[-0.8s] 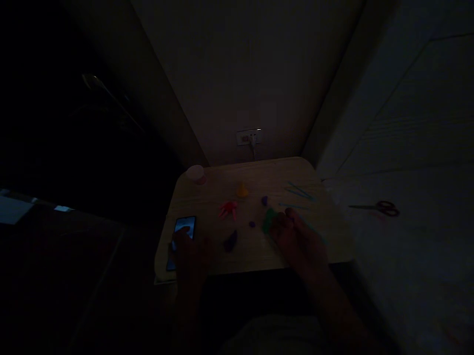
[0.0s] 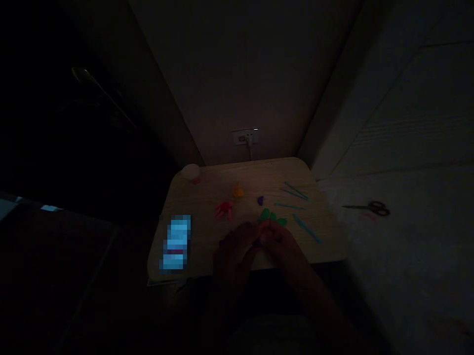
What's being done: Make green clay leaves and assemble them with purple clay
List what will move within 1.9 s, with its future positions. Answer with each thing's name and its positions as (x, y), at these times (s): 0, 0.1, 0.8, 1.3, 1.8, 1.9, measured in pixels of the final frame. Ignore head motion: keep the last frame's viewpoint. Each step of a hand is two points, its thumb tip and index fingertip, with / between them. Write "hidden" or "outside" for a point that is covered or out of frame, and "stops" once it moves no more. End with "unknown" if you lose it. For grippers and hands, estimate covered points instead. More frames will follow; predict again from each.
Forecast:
small purple clay piece: (256, 243) (254, 243) (247, 239) (249, 236) stops
left hand: (256, 246)/(261, 233) (255, 243)/(257, 236) (250, 240)/(242, 234) (245, 234)/(246, 228) (242, 232)/(247, 226) (242, 232)/(247, 224)
right hand: (259, 237)/(260, 233) (259, 235)/(261, 233) (267, 222)/(268, 230) stops

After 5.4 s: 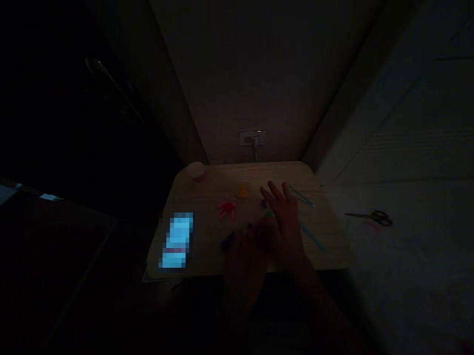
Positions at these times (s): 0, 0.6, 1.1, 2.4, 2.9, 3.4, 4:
left hand: (243, 226)/(269, 222) (262, 239)/(256, 227) (264, 244)/(256, 230) (264, 249)/(255, 239) (265, 249)/(255, 236) (265, 249)/(257, 238) (263, 245)/(258, 238)
right hand: (266, 214)/(262, 188) (262, 244)/(251, 232) (262, 246)/(253, 236) (262, 249)/(252, 240) (260, 251)/(252, 239) (261, 254)/(252, 242) (262, 252)/(257, 245)

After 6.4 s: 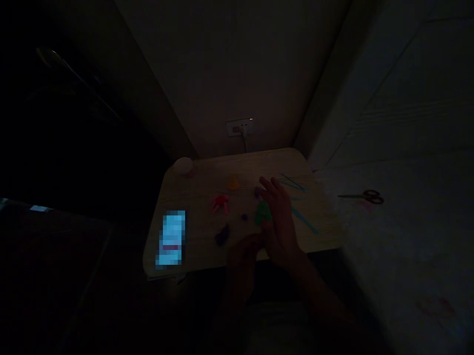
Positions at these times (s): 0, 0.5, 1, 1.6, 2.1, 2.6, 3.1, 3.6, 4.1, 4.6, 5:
large purple clay lump: (222, 236) (222, 236) (222, 236) (222, 236) hidden hidden hidden hidden hidden (230, 232) (243, 241)
left hand: (257, 235)/(266, 239) (221, 253)/(221, 264) (268, 301)/(270, 306) (230, 235)/(234, 230) (235, 219)/(240, 215) (236, 220)/(240, 214) (238, 219)/(241, 213) (238, 222)/(241, 214) (234, 233)/(233, 220) (232, 239)/(229, 227) (248, 245)/(246, 231)
right hand: (263, 222)/(254, 188) (308, 226)/(286, 218) (292, 258)/(283, 264) (284, 247)/(276, 254) (254, 222)/(249, 216) (245, 217)/(243, 215) (244, 215)/(242, 213) (244, 215)/(242, 213) (245, 215)/(241, 212) (243, 232)/(237, 221) (245, 240)/(242, 239)

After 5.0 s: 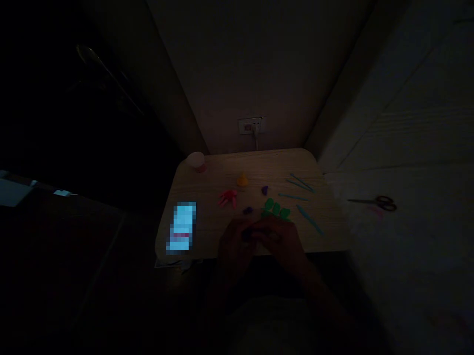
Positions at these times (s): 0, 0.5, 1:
large purple clay lump: (250, 235) (251, 238) (234, 232)
left hand: (255, 238)/(254, 225) (250, 237)/(250, 234) (235, 230)/(232, 228)
right hand: (253, 233)/(250, 231) (255, 240)/(250, 235) (297, 208)/(292, 208)

